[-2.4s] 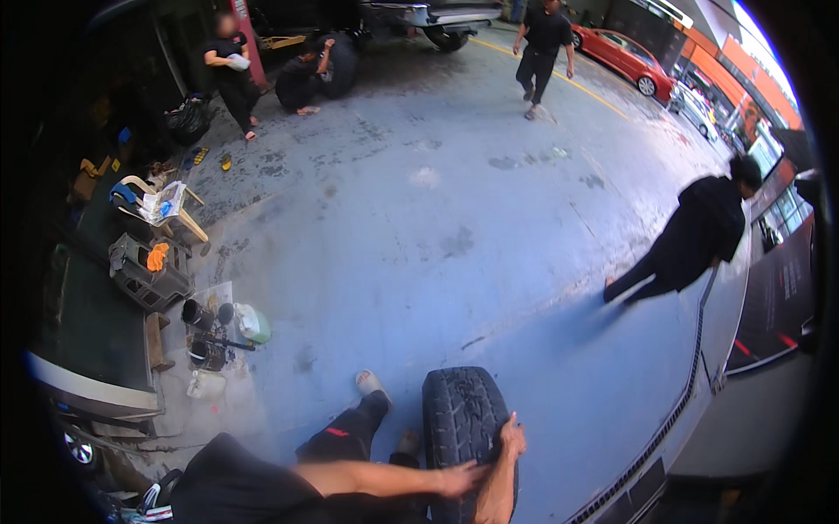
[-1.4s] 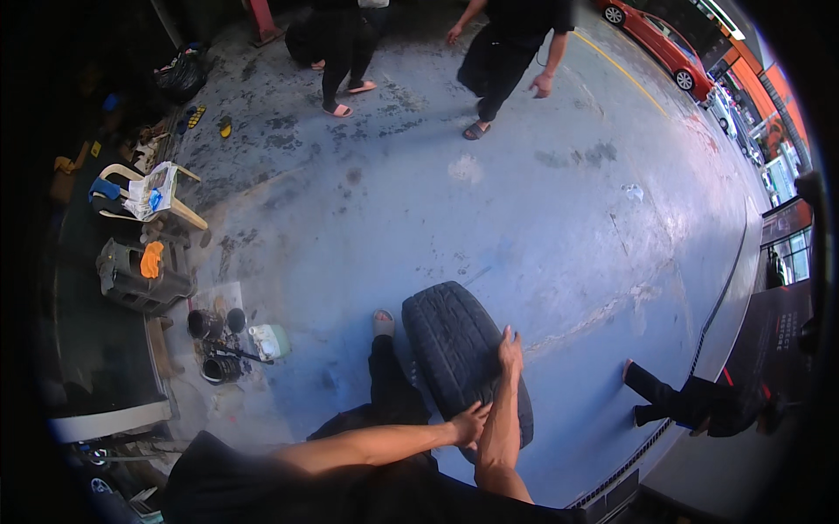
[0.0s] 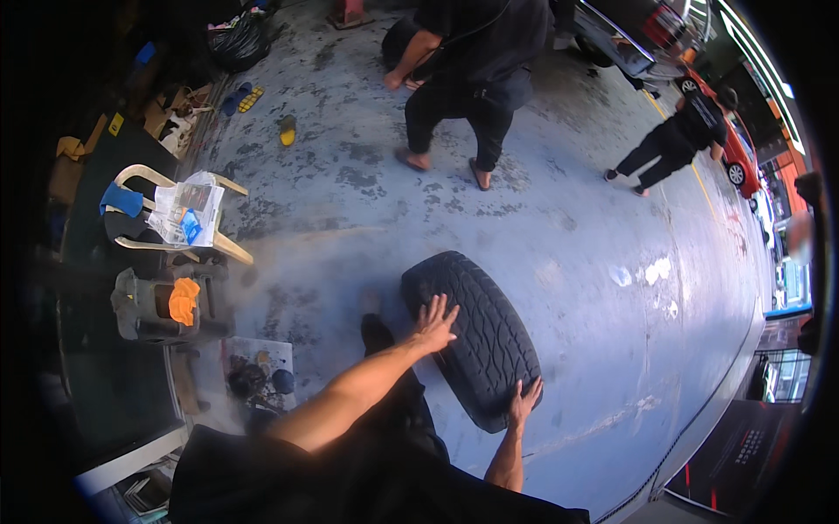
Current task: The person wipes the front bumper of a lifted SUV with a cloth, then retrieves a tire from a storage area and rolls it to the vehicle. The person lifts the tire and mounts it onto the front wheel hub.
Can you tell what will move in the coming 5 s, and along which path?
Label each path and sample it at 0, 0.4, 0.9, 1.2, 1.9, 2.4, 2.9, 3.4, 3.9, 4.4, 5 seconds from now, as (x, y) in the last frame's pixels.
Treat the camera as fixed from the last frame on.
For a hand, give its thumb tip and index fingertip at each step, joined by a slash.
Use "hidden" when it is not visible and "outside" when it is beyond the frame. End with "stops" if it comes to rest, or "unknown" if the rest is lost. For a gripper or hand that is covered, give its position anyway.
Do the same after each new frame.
black treaded tire: (475, 338) (429, 241) (381, 168) (351, 120) (327, 54) (308, 20) (305, 8) outside outside outside outside
left hand: (455, 344)/(460, 314) (422, 310)/(436, 278) (352, 163)/(353, 139) (338, 136)/(345, 125) (312, 49)/(318, 44) (288, 30)/(303, 27) (291, 8)/(290, 7) outside outside outside outside
right hand: (521, 381)/(542, 379) (429, 216)/(463, 219) (429, 180)/(457, 188) (370, 104)/(394, 112) (344, 57)/(369, 59) (326, 7)/(342, 7) (321, 7)/(332, 9) outside outside outside outside

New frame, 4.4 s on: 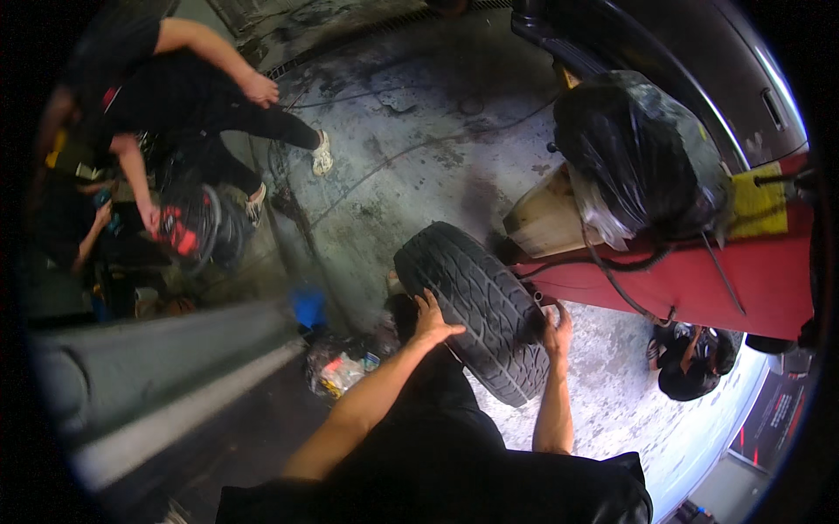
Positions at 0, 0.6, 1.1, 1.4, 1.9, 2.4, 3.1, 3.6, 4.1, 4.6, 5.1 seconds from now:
black treaded tire: (475, 309) (452, 261) (431, 208) (429, 183) (412, 132) (396, 101) (399, 56) (394, 59) (405, 70) (412, 79) (409, 84)
left hand: (466, 329)/(422, 289) (408, 205)/(393, 186) (384, 238)/(413, 213) (386, 134)/(406, 127) (399, 72)/(422, 59) (378, 37)/(389, 33) (395, 5)/outside (385, 8)/outside (403, 39)/(418, 28) (421, 62)/(436, 50) (422, 69)/(437, 57)
right hand: (548, 309)/(558, 302) (507, 269)/(516, 279) (457, 142)/(474, 156) (461, 136)/(484, 144) (426, 54)/(447, 70) (407, 67)/(421, 78) (377, 27)/(401, 33) (375, 44)/(406, 46) (423, 71)/(435, 81) (606, 89)/(638, 91) (621, 101)/(643, 98)

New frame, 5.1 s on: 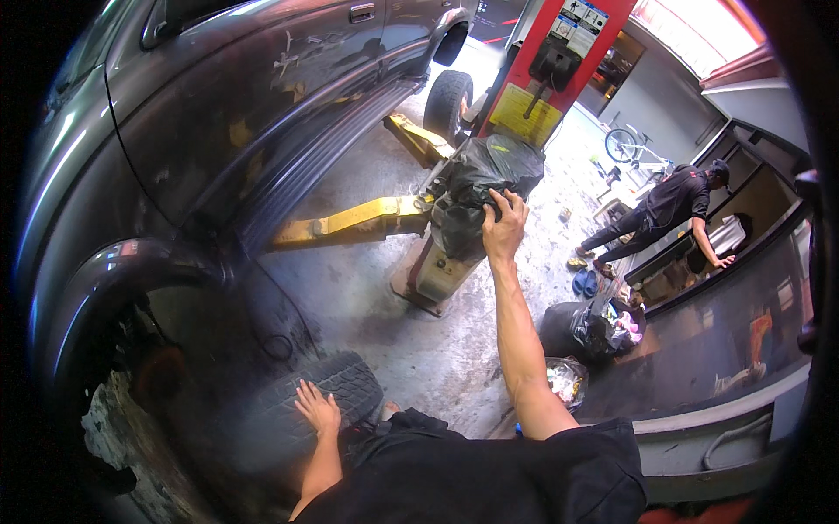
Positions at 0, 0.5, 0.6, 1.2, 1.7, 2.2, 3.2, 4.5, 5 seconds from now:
black treaded tire: (304, 413) (305, 408) (326, 407) stops
left hand: (330, 395)/(308, 383) (334, 358)/(323, 350) (348, 341)/(339, 332) (440, 280)/(428, 263) (442, 271)/(433, 256) (411, 220)/(408, 210) (363, 185)/(356, 183) (371, 172)/(369, 177) (341, 203)/(345, 206)
right hand: (489, 208)/(494, 191) (490, 209)/(495, 193) (490, 209)/(495, 193) (490, 211)/(494, 194) (489, 212)/(494, 195) (489, 213)/(493, 197) (488, 218)/(493, 201) (427, 281)/(429, 287) (436, 271)/(442, 281)

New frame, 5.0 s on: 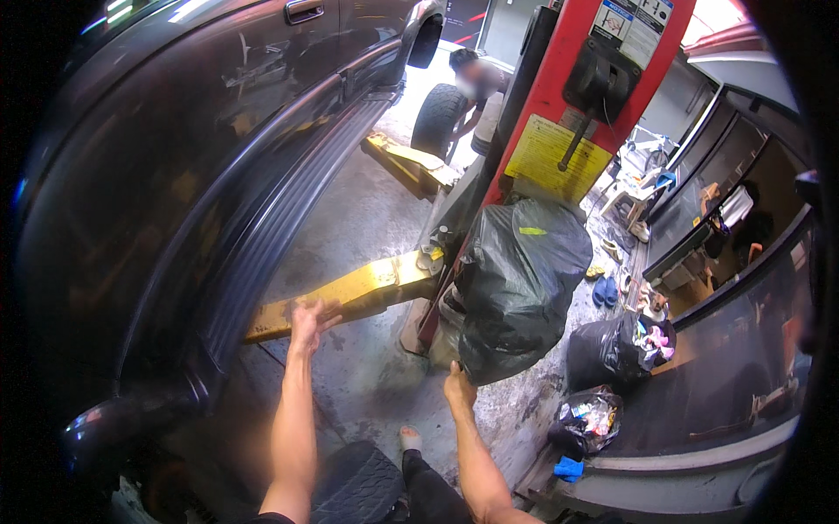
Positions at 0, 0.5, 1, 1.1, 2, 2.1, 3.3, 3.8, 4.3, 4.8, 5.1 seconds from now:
left hand: (319, 299)/(326, 299) (282, 296)/(288, 294) (279, 301)/(288, 300) (281, 301)/(291, 306) (302, 312)/(303, 315) (303, 314)/(303, 319) (311, 320)/(302, 323) (312, 318)/(308, 325) stops
right hand: (453, 361)/(460, 365) (457, 364)/(466, 368) (453, 363)/(460, 362) (453, 363)/(460, 361) (460, 363)/(467, 360) (460, 360)/(469, 358) (454, 364)/(462, 365) (462, 353)/(473, 356) (464, 351)/(474, 355) (458, 354)/(471, 359) (455, 355)/(463, 365)

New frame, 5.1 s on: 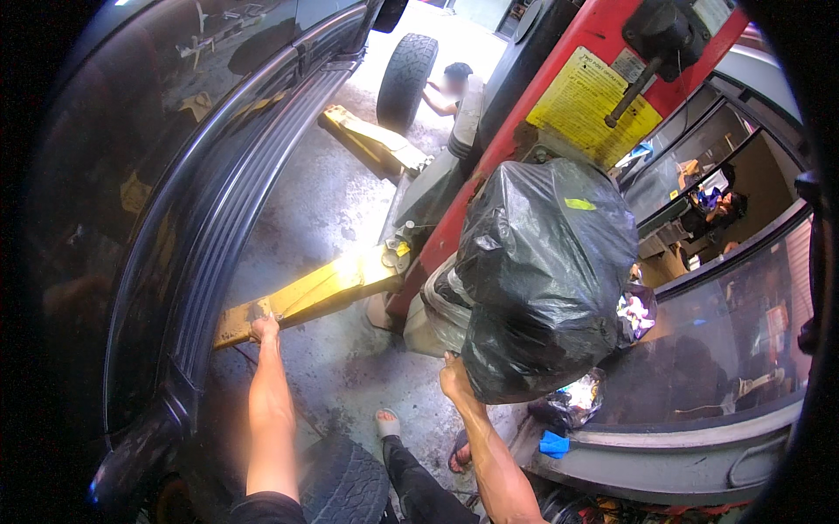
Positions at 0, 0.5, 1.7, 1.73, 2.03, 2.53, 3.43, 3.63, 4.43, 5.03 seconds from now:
black treaded tire: (343, 481) (343, 481) (343, 481) (343, 481) (343, 481) (343, 481) (317, 507) (312, 507) (310, 515) (313, 517)
left hand: (274, 312)/(266, 318) (272, 314)/(266, 323) (318, 381)/(314, 380) (319, 396)/(315, 396) (310, 482)/(305, 477) (288, 516)/(283, 513) outside outside outside outside
right hand: (444, 355)/(453, 364) (445, 356)/(456, 365) (430, 354)/(437, 353) (430, 354)/(436, 353) (434, 352)/(439, 354) (440, 350)/(455, 356) (471, 477)/(475, 485) (468, 471)/(471, 475) (473, 490)/(476, 490) (414, 509)/(417, 498)

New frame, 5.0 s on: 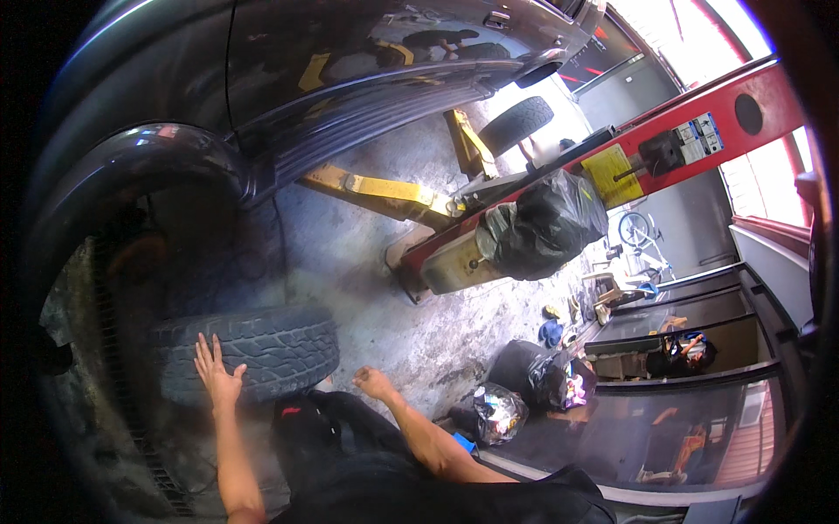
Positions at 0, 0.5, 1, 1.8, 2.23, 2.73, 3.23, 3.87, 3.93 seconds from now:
black treaded tire: (246, 354) (223, 346) (222, 351) (235, 347) (256, 351) (257, 352) (259, 353) hidden hidden
left hand: (240, 369)/(212, 334) (246, 361)/(214, 327) (241, 365)/(209, 331) (234, 357)/(204, 321) (234, 354)/(203, 319) unknown
right hand: (352, 381)/(359, 376) (331, 388)/(341, 378) (280, 378)/(314, 365) (550, 241)/(563, 230) (555, 240)/(559, 231) stops

